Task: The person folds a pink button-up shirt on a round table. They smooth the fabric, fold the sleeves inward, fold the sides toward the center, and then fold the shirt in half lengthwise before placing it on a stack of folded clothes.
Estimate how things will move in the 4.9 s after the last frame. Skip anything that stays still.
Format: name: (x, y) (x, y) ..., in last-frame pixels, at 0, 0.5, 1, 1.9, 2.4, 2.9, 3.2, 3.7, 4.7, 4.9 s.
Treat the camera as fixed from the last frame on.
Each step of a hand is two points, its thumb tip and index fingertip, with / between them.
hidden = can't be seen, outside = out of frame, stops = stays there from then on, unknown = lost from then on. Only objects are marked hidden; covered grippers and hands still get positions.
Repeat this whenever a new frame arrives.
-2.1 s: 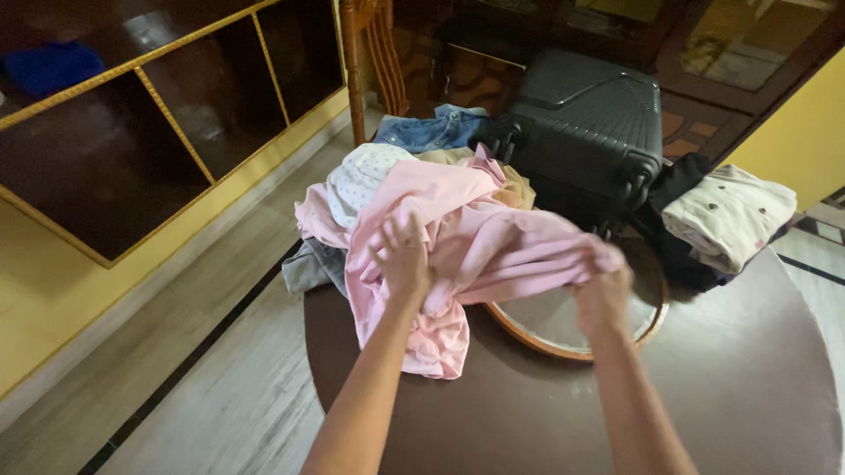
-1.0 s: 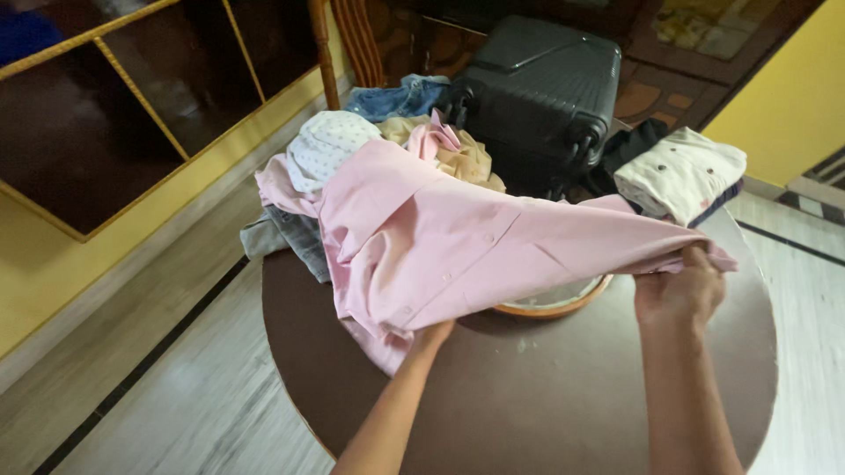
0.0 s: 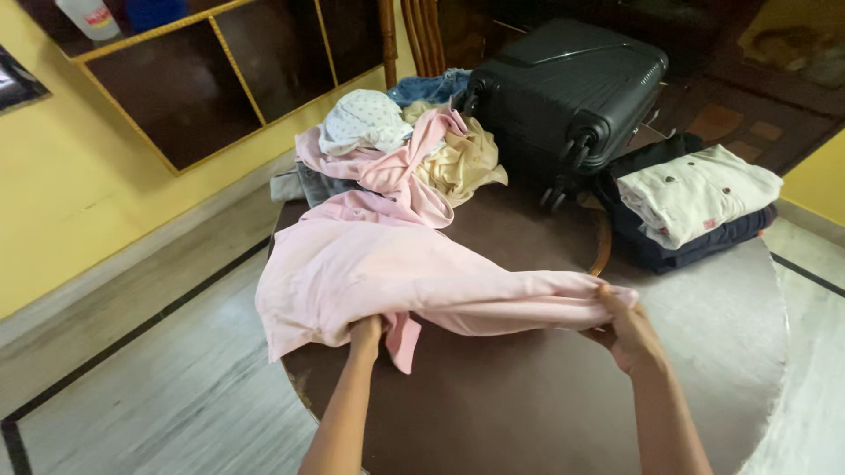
pink button-up shirt: (416, 277) (421, 305) (498, 223) (461, 251) (530, 324) (518, 339) (517, 335) (508, 329) (492, 327) (483, 338)
left hand: (379, 281)/(376, 283) (330, 267)/(314, 267) (465, 153)/(420, 117) (399, 316)/(399, 286) (422, 343)/(416, 352) (482, 317)/(473, 269) (441, 249)/(440, 249) (480, 312)/(484, 289) (420, 325)/(411, 298) (409, 342)/(401, 308)
right hand: (606, 286)/(591, 287) (576, 290)/(554, 297) (767, 225)/(738, 205) (567, 317)/(555, 316) (682, 382)/(661, 379) (624, 348)/(634, 347) (628, 334)/(630, 333) (606, 327)/(614, 328) (623, 356)/(631, 348) (603, 394)/(608, 377)

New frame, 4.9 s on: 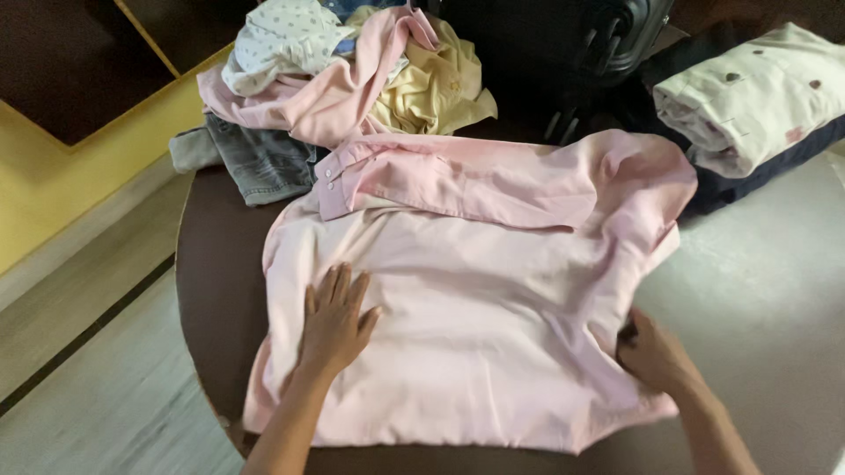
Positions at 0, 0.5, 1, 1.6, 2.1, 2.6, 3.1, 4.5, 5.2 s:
pink button-up shirt: (469, 297) (465, 320) (447, 342) (443, 353) (462, 316) (460, 310) (464, 309) (456, 313) (454, 300)
left hand: (377, 312)/(363, 272) (361, 253)/(347, 225) (338, 274)/(318, 233) (336, 236)/(319, 202) (332, 116)/(289, 64) (371, 223)/(366, 201) (350, 192)/(340, 180) (303, 186)/(297, 180) (328, 185)/(321, 186)
right hand: (616, 345)/(620, 324) (658, 266)/(668, 249) (689, 333)/(682, 320) (645, 251)/(687, 219) (705, 160)/(728, 132) (645, 239)/(661, 216) (644, 233)/(661, 195) (633, 197)/(640, 213) (613, 199)/(624, 171)

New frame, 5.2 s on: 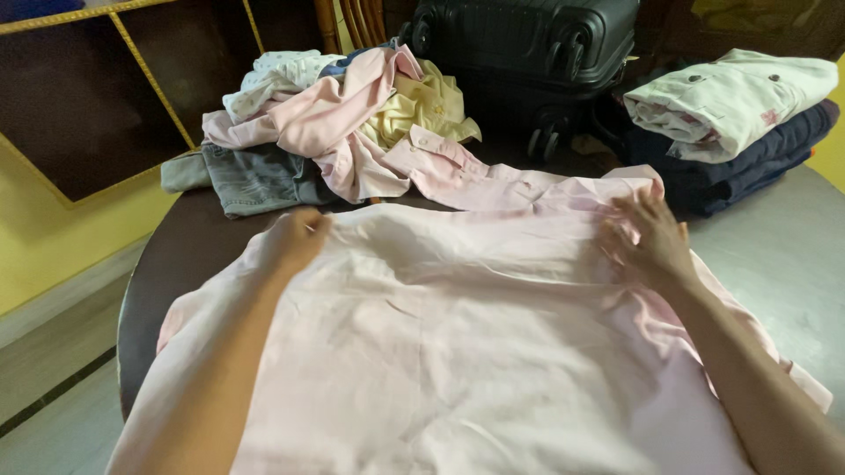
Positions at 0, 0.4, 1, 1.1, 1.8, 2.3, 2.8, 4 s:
pink button-up shirt: (456, 336) (463, 337) (465, 340) (467, 339) (460, 330) (469, 317) (470, 387) (462, 413)
left hand: (332, 219)/(325, 223) (359, 255)/(340, 222) (321, 235)/(322, 213) (305, 235)/(311, 210) (347, 220)/(355, 203) (328, 187)/(331, 189) (314, 233)/(301, 250) (486, 262)/(472, 273)
right hand: (605, 228)/(611, 205) (627, 259)/(650, 227) (670, 253)/(682, 229) (670, 256)/(691, 230) (607, 206)/(632, 177) (654, 174)/(654, 170) (643, 271)/(636, 294) (511, 345)/(502, 332)

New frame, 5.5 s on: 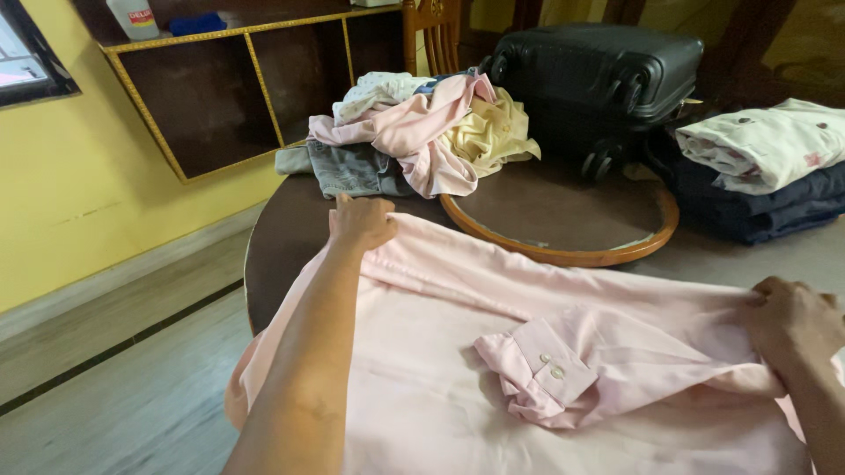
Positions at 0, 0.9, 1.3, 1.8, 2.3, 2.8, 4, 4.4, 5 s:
pink button-up shirt: (502, 363) (505, 361) (500, 358) (499, 340) (503, 342) stops
left hand: (391, 224)/(391, 216) (358, 205)/(343, 209) (336, 189)/(333, 195) (354, 185)/(332, 171) (411, 240)/(412, 237) (397, 214)/(394, 215) (380, 260)/(376, 261) (380, 256)/(376, 257) (411, 223)/(406, 225)
right hand: (747, 305)/(758, 299) (744, 288)/(759, 283) (729, 289)/(733, 271) (727, 240)/(742, 213) (653, 284)/(649, 265) (690, 276)/(688, 263) (637, 354)/(622, 305) (637, 322)/(635, 318) (680, 260)/(680, 244)

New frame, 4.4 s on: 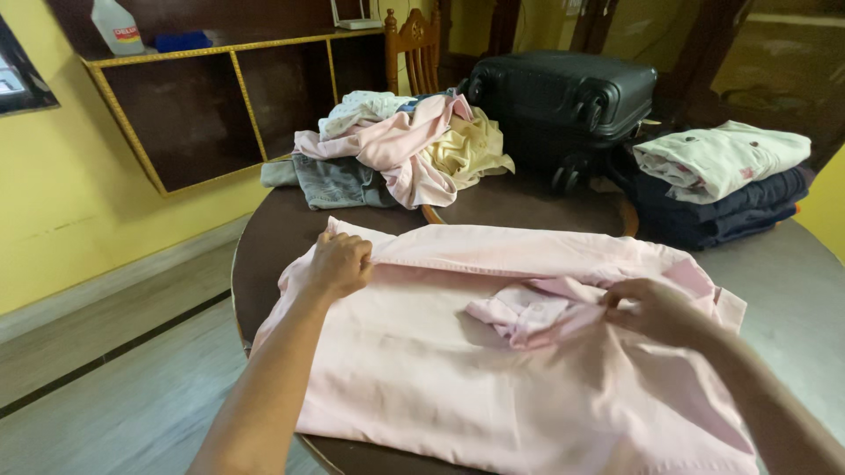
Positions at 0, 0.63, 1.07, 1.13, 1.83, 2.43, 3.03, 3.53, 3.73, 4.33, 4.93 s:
left hand: (366, 262)/(362, 263) (395, 230)/(390, 233) (404, 253)/(397, 242) (401, 257)/(394, 245) (359, 213)/(354, 205) (549, 325)/(550, 306) (535, 327)/(553, 313) (556, 208)/(558, 187) (480, 153)/(472, 142) (427, 207)/(423, 194) (397, 228)/(395, 217)
right hand: (605, 317)/(604, 313) (642, 260)/(642, 245) (658, 304)/(677, 304) (676, 307)/(688, 304) (698, 302)/(715, 272) (628, 300)/(627, 301) (660, 305)/(654, 309) (688, 283)/(658, 309) (705, 284)/(681, 294) (677, 273)/(681, 263) (615, 297)/(610, 293)

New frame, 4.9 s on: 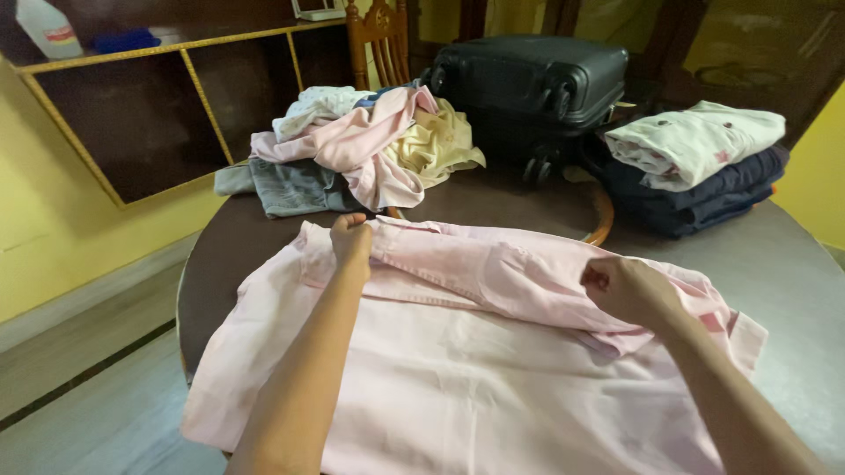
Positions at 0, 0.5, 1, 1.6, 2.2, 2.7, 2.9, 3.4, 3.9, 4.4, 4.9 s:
pink button-up shirt: (469, 343) (476, 346) (477, 354) (467, 359) (475, 356) (474, 349) (474, 345) (482, 377) (483, 431) (483, 413) (482, 415)
left hand: (368, 229)/(366, 217) (385, 265)/(369, 246) (486, 313)/(484, 305) (587, 367)/(587, 349) (364, 245)/(369, 222) (353, 223)/(346, 213) (399, 222)/(391, 208) (448, 258)/(443, 236) (490, 403)/(494, 396) (532, 460)/(519, 451) (478, 433)/(481, 429)
right hand: (591, 292)/(587, 288) (504, 294)/(518, 248) (501, 343)/(507, 296) (608, 374)/(598, 321) (663, 300)/(689, 264) (667, 283)/(679, 262) (666, 282)/(684, 244) (563, 324)/(576, 284) outside (537, 468)/(543, 456) outside

